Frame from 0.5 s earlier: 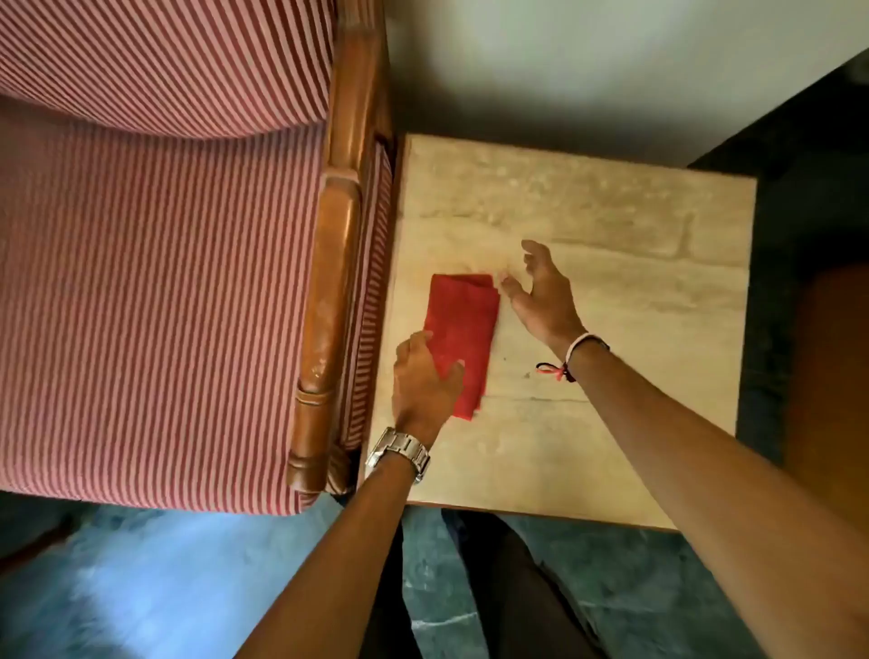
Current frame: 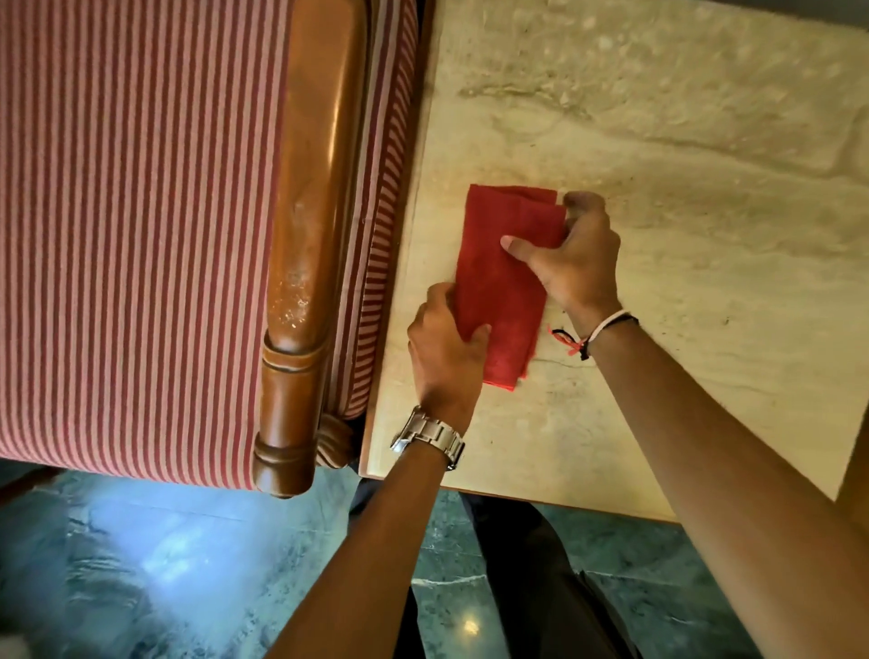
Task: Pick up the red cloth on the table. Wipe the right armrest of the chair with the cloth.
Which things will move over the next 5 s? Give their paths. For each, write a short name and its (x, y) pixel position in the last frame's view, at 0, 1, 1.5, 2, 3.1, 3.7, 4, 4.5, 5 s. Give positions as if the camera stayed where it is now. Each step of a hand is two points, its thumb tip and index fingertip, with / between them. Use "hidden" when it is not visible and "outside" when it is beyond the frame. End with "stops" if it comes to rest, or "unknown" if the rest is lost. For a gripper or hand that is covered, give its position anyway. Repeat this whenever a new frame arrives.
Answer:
folded red cloth: (504, 284) (508, 280) (267, 280) (243, 272) (269, 195) (260, 180) (260, 251) (228, 309) (245, 331)
left hand: (486, 325)/(454, 287) (493, 350)/(475, 314) (239, 340)/(209, 294) (215, 258)/(189, 186) (249, 260)/(218, 196) (246, 262)/(219, 198) (248, 263)/(221, 198) (226, 249)/(222, 204) (268, 370)/(241, 356)
right hand: (502, 233)/(560, 200) (530, 194)/(563, 136) (300, 176)/(345, 121) (204, 253)/(293, 165) (263, 211)/(269, 83) (271, 191)/(270, 55) (254, 230)/(275, 118) (200, 303)/(245, 207) (311, 150)/(344, 171)

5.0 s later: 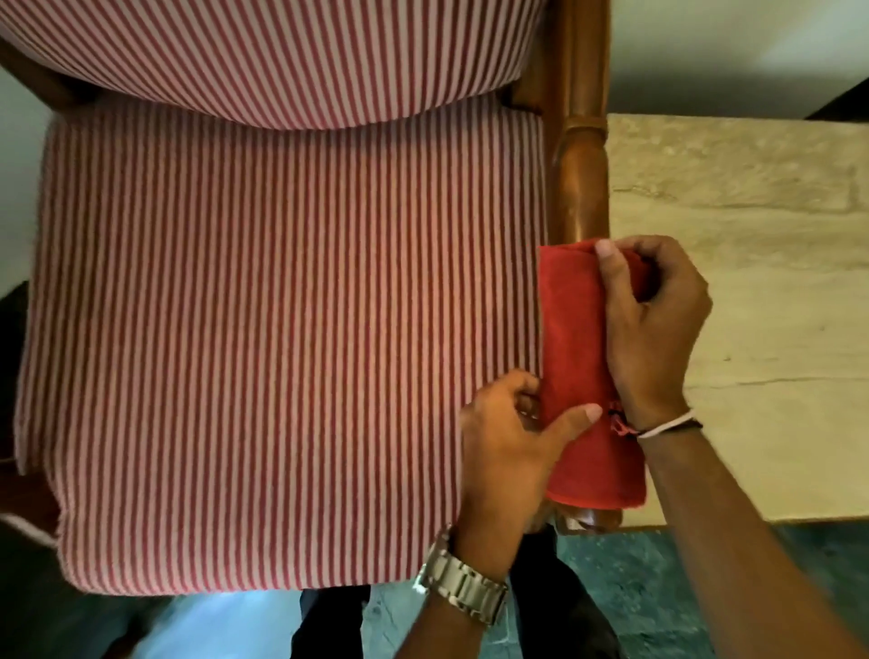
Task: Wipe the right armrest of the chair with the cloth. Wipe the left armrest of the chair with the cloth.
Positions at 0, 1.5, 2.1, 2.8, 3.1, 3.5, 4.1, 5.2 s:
folded red cloth: (592, 375) outside outside outside outside outside outside (275, 281)
left hand: (600, 407)/(560, 403) outside outside outside outside outside outside (213, 367)/(187, 392)
right hand: (614, 240)/(613, 252) (51, 289)/(103, 245) (132, 337)/(162, 285) (137, 336)/(163, 283) (134, 335)/(164, 285) (133, 335)/(162, 284) outside/(25, 194) (297, 182)/(304, 181)

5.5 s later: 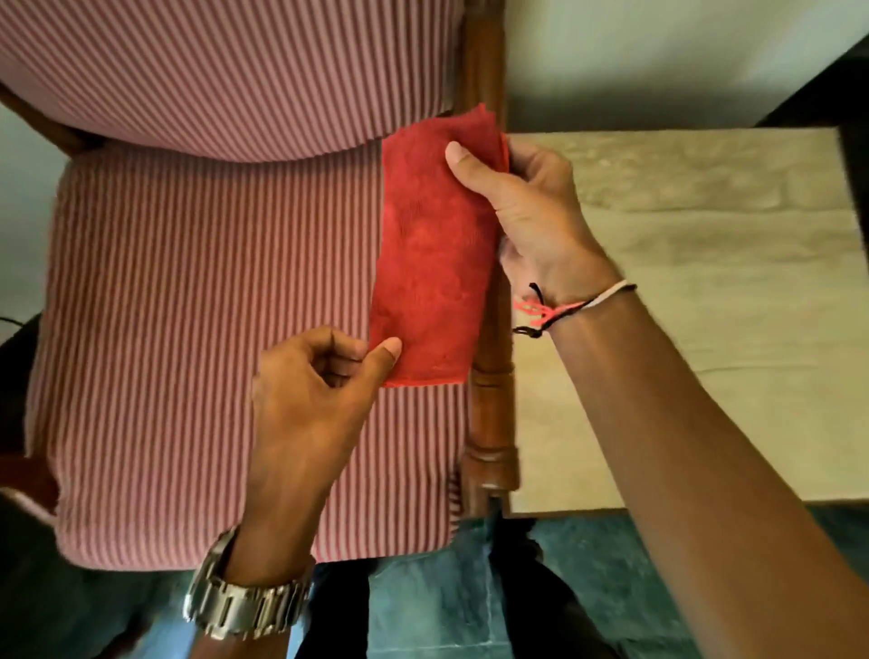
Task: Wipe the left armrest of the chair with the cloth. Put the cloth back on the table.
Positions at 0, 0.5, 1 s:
folded red cloth: (434, 253) (658, 276) (598, 331)
left hand: (393, 341)/(372, 362) (639, 345)/(618, 359) (586, 378)/(568, 387)
right hand: (449, 161)/(449, 152) (663, 193)/(653, 183) (600, 291)/(618, 279)

